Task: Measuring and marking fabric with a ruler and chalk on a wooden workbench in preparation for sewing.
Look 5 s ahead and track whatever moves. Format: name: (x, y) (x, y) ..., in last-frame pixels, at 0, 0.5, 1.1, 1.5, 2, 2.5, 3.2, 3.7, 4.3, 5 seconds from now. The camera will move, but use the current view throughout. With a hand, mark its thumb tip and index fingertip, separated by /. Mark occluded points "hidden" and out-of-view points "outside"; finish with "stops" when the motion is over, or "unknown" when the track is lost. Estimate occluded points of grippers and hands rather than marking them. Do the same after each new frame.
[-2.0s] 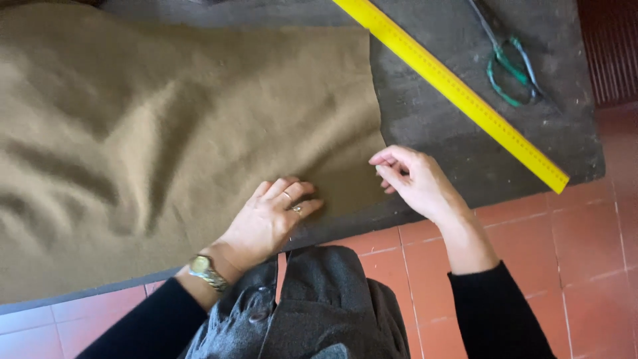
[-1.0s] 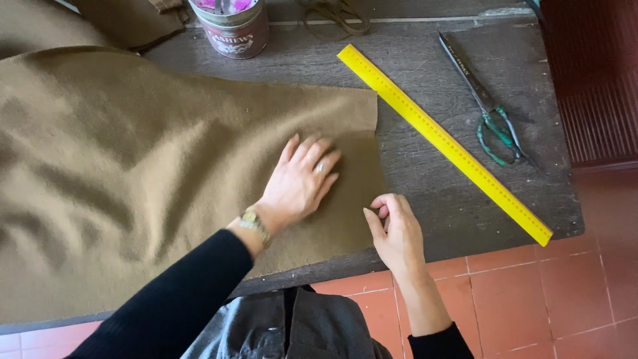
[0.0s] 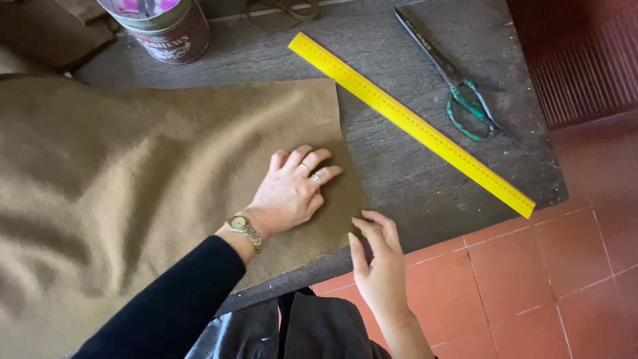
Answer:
large brown fabric piece: (130, 199) (134, 194) (121, 194) (8, 238) (8, 238) (8, 238) (8, 238) (8, 238) outside outside
left hand: (320, 195)/(338, 168) (272, 190)/(269, 163) (289, 178)/(312, 162) (171, 209)/(190, 190) (180, 304)/(206, 280) (181, 291)/(198, 264) (64, 328)/(34, 297) outside outside outside
right hand: (353, 236)/(352, 221) (302, 229)/(301, 209) (362, 195)/(355, 185) (285, 194)/(287, 160) (255, 225)/(250, 182) (235, 224)/(218, 190) (212, 244)/(194, 202) (176, 244)/(159, 206) outside outside

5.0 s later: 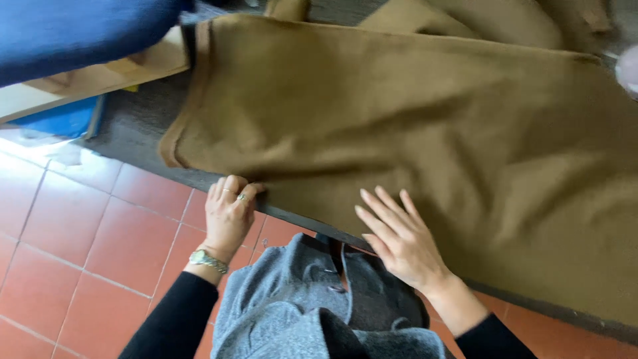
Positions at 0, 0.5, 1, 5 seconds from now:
yellow ruler: outside outside outside (519, 320)
left hand: (250, 191)/(259, 191) (306, 208)/(320, 201) (380, 229)/(394, 188) (490, 321)/(481, 316)
right hand: (363, 237)/(354, 211) (459, 259)/(457, 240) (515, 247)/(548, 222) outside

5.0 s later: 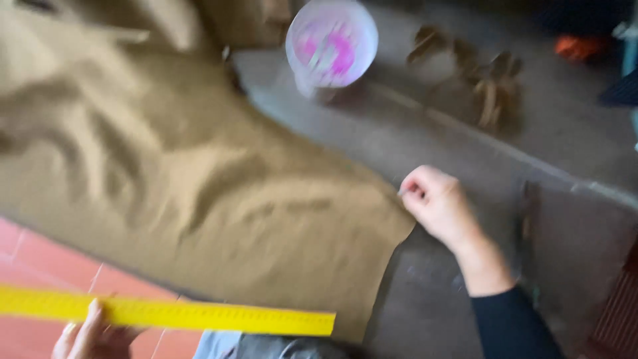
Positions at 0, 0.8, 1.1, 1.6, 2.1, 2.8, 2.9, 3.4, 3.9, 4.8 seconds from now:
yellow ruler: (155, 312) outside outside (138, 280) (105, 260) (57, 231) (56, 232) (115, 239) (140, 239) (97, 235)
small white chalk: (402, 192) (257, 296) (115, 327) (200, 243) hidden hidden hidden hidden hidden hidden
left hand: (125, 312)/(105, 306) (6, 331)/(17, 326) outside outside/(23, 278) outside outside outside outside outside outside
right hand: (409, 195)/(406, 194) (258, 303)/(262, 289) (122, 333)/(118, 327) (203, 252)/(201, 245) unknown

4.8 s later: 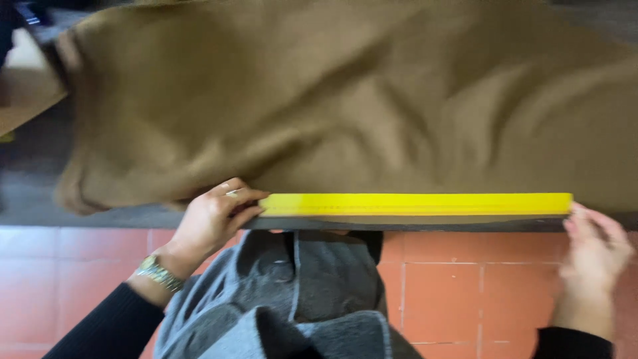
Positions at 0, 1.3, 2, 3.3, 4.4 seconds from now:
small white chalk: hidden (531, 227) (530, 218) (403, 224) (329, 286)
left hand: (261, 207)/(267, 196) (374, 206)/(361, 204) (395, 192)/(417, 202) (312, 207)/(381, 210) (356, 221)/(367, 208)
right hand: (577, 210)/(587, 211) (534, 230)/(538, 223) (536, 219)/(541, 220) (407, 226)/(412, 224) (330, 289)/(330, 279)

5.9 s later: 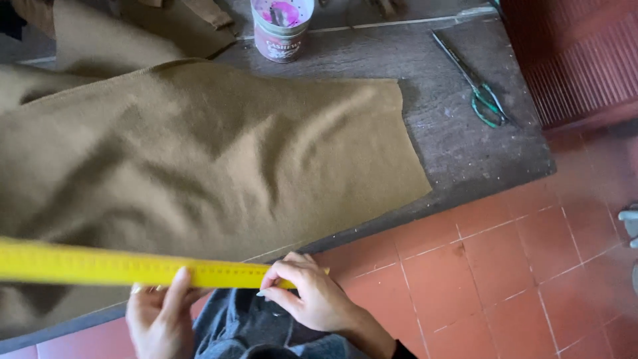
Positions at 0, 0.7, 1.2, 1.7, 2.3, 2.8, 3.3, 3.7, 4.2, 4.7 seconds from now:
yellow ruler: (140, 269) (325, 253) (334, 252) (331, 252) (327, 254) (324, 254) (329, 252) (329, 249) (330, 248) (322, 247)
small white chalk: (261, 293) (410, 191) (436, 144) (438, 149) (437, 168) (436, 174) (429, 179) (423, 183) (421, 184) (402, 195)
left hand: (179, 272)/(175, 272) (317, 259)/(327, 264) (322, 259)/(325, 255) (326, 254)/(330, 254) (326, 255)/(321, 257) (327, 251)/(321, 254) (330, 248)/(327, 251) (329, 247)/(325, 249) (327, 246)/(322, 249) (325, 245)/(320, 249)
right hand: (267, 291)/(271, 290) (415, 186)/(415, 187) (440, 145)/(432, 143) (441, 151)/(439, 149) (441, 166)/(439, 165) (441, 172)/(441, 172) (434, 179)/(435, 175) (426, 181)/(430, 180) (425, 181)/(429, 180) (405, 193)/(410, 191)

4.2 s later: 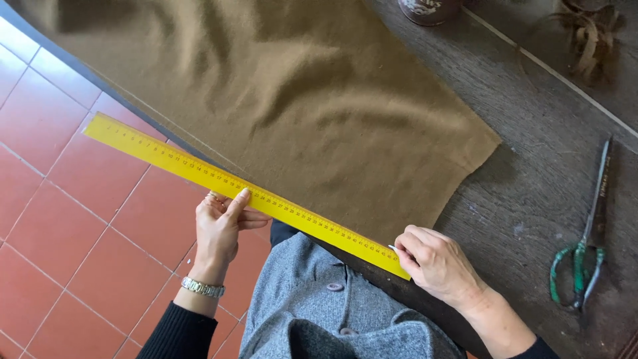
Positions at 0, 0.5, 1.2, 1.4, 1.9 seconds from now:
yellow ruler: (251, 197) (246, 190) (245, 187) (242, 186) (234, 180)
small white chalk: (393, 247) (364, 235) (304, 206) (287, 197) (215, 152)
right hand: (399, 249)/(403, 252) (369, 236)/(375, 240) (307, 207)/(312, 210) (289, 197)/(295, 200) (220, 148)/(226, 149)

